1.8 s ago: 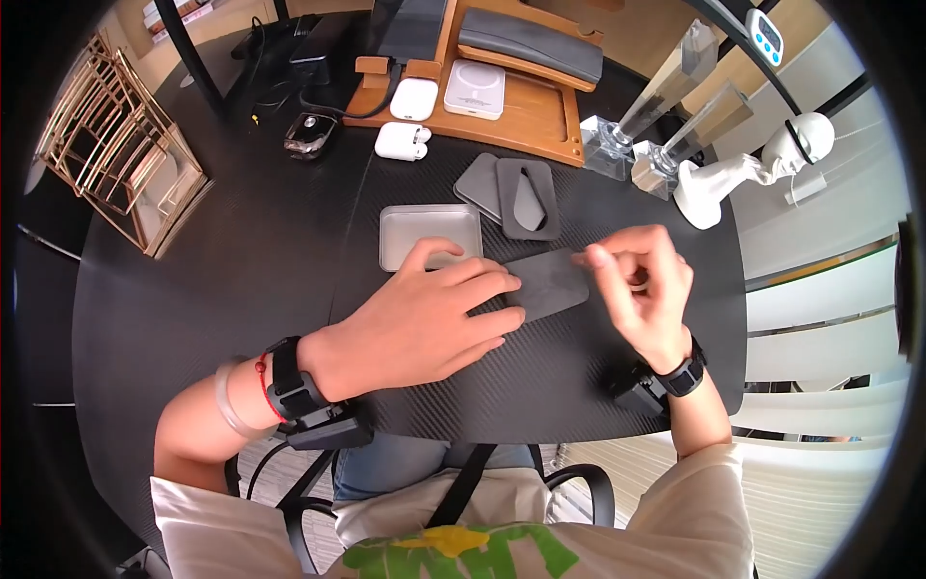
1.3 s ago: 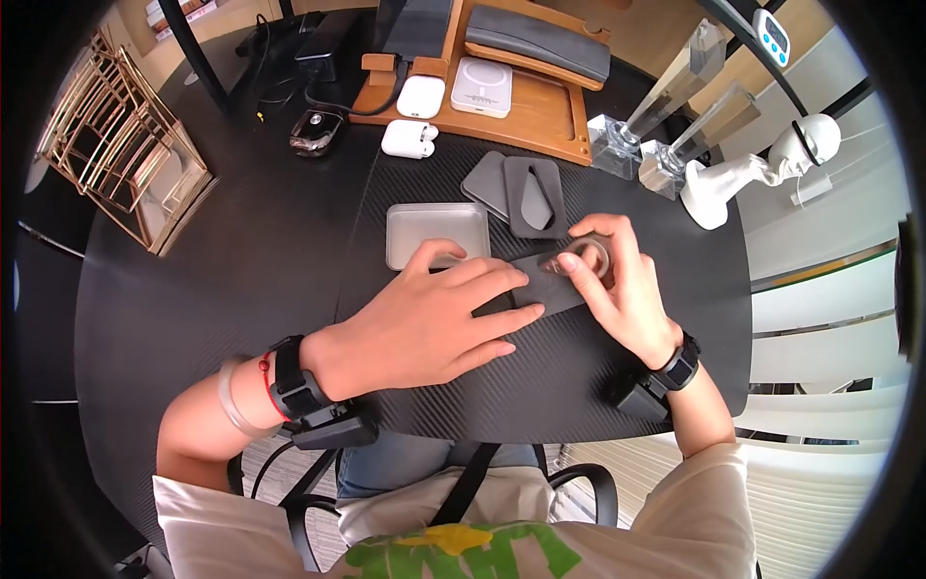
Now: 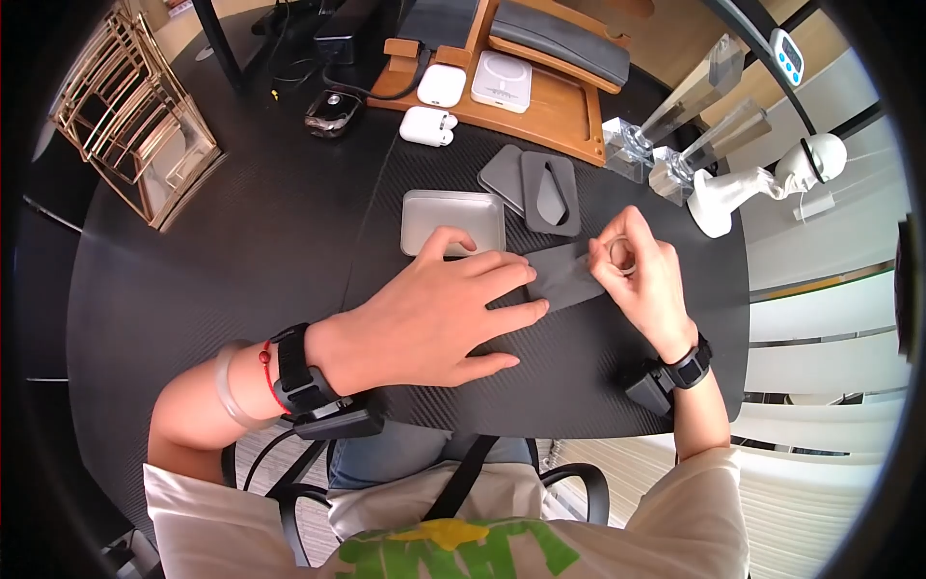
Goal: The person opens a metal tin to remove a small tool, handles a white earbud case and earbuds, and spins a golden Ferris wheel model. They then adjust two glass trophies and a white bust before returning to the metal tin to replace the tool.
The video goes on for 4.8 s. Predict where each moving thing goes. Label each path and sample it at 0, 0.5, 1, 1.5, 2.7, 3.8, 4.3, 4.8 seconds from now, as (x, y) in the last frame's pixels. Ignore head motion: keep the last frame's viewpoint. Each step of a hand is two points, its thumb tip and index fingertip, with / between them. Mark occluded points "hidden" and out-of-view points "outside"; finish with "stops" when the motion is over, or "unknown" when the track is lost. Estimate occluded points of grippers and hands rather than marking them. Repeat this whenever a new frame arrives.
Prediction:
small teardrop-shaped metal tool with ring grip: (611, 258) (623, 251) (603, 258) (602, 262) (631, 256) (616, 281) (623, 271) (623, 273)
left hand: (505, 356)/(539, 311) (511, 363)/(552, 319) (514, 358)/(548, 324) (519, 357)/(549, 327) (520, 356)/(544, 328) (512, 334)/(537, 327) (511, 334)/(538, 325) unknown
right hand: (593, 248)/(610, 243) (605, 235)/(617, 239) (589, 244)/(601, 246) (587, 244)/(600, 247) (607, 242)/(622, 246) (605, 273)/(617, 270) (608, 274)/(626, 269) (612, 271)/(629, 264)

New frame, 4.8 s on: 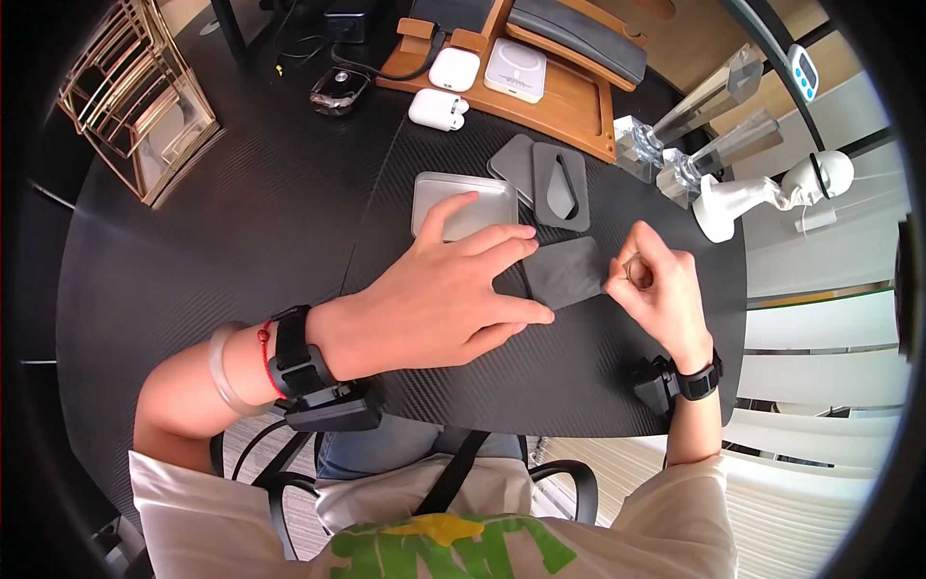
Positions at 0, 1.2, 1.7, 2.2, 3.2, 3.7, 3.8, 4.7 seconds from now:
small teardrop-shaped metal tool with ring grip: (631, 272) (633, 266) (625, 264) (615, 259) (612, 250) (613, 260) (617, 263) (629, 243)
right hand: (619, 269)/(637, 264) (615, 253)/(634, 253) (610, 251)/(629, 253) (612, 237)/(626, 239) (601, 231)/(615, 231) (594, 249)/(612, 255) (598, 253)/(617, 260) (609, 244)/(624, 230)

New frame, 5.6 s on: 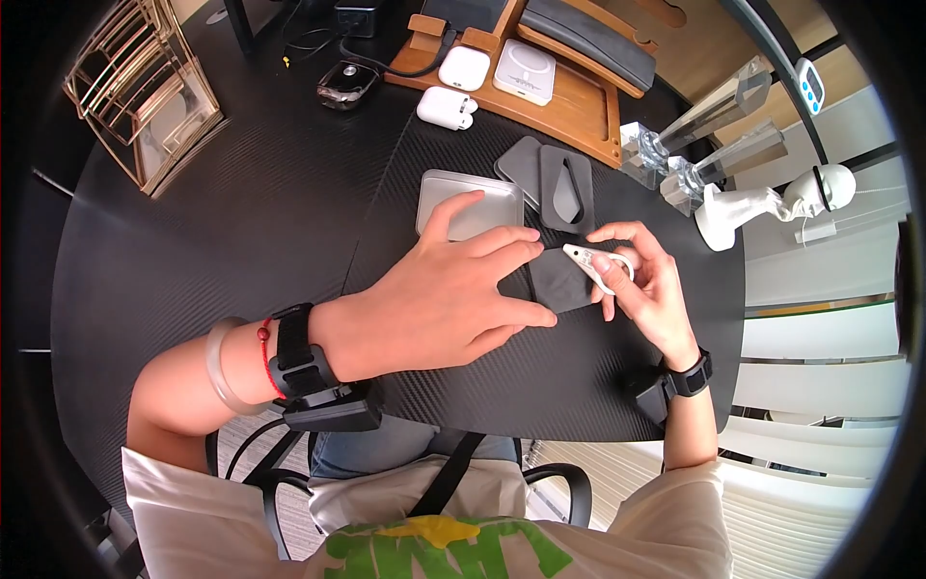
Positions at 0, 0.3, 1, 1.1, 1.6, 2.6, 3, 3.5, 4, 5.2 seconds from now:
small teardrop-shaped metal tool with ring grip: (600, 265) (602, 270) (601, 280) (601, 279) (611, 282) (616, 272) (606, 296) (611, 292) (608, 290) (609, 280)
right hand: (595, 261)/(591, 244) (597, 270)/(586, 250) (581, 275)/(590, 275) (583, 276)/(592, 277) (593, 287)/(608, 284) (599, 277)/(598, 257) (596, 293)/(589, 272) (594, 301)/(591, 279) (592, 302)/(589, 281) (596, 289)/(590, 269)

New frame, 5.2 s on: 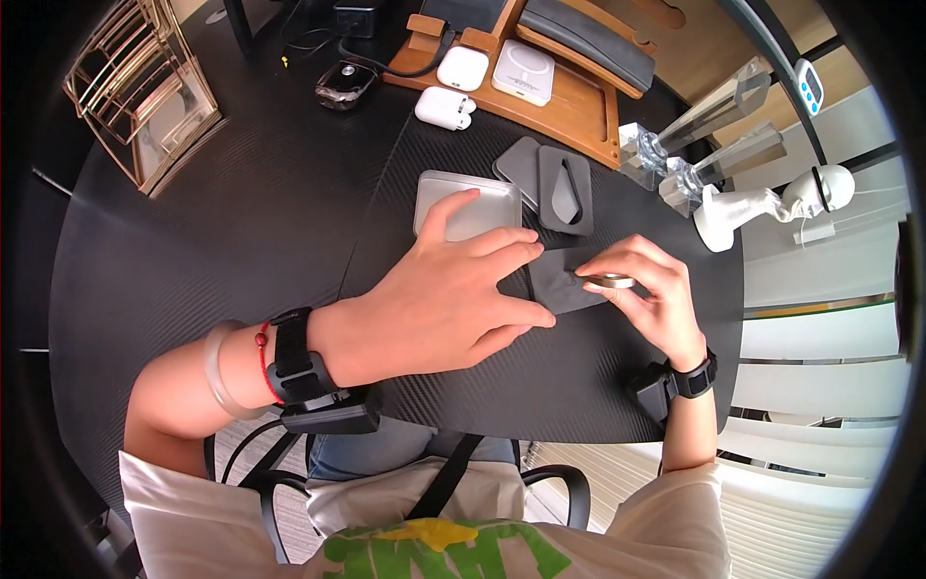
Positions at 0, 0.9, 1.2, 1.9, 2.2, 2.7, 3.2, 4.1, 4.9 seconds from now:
small teardrop-shaped metal tool with ring grip: (608, 281) (610, 276) (613, 292) (609, 294) (628, 267) (625, 256) (624, 259) (640, 261) (624, 260)
right hand: (595, 290)/(589, 270) (597, 286)/(592, 268) (597, 301)/(593, 281) (594, 302)/(589, 284) (609, 279)/(609, 262) (604, 255)/(609, 242) (604, 261)/(614, 255) (618, 264)/(625, 257) (602, 260)/(611, 251)

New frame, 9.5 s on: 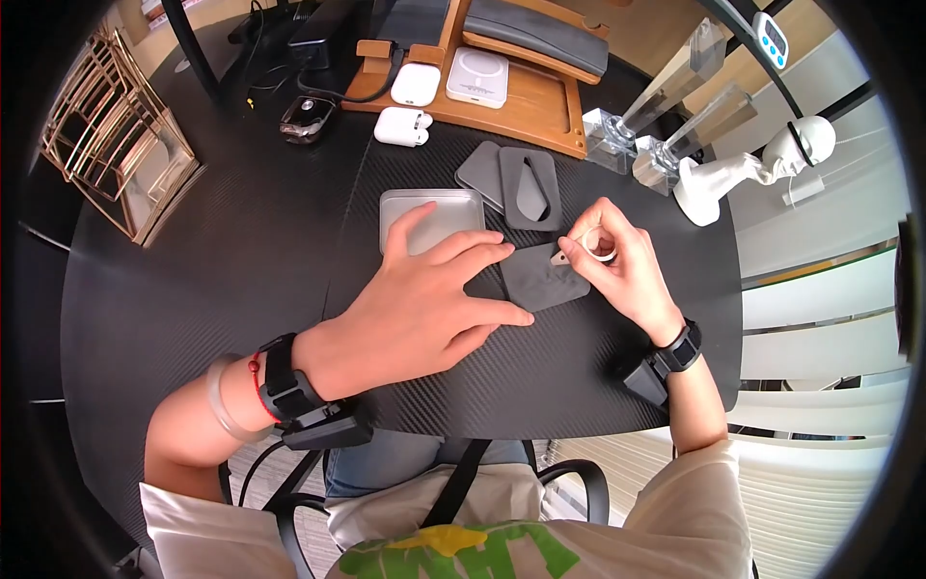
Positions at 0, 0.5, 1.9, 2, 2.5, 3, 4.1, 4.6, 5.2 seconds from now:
small teardrop-shaped metal tool with ring grip: (589, 248) (598, 257) (600, 250) (602, 256) (595, 253) (591, 259) (574, 252) (604, 236) (616, 209)
right hand: (565, 248)/(580, 242) (569, 256)/(583, 251) (577, 259)/(593, 253) (578, 262)/(594, 256) (565, 258)/(581, 255) (561, 259)/(578, 254) (544, 259)/(561, 253) (578, 235)/(591, 222) (601, 220)/(614, 198)

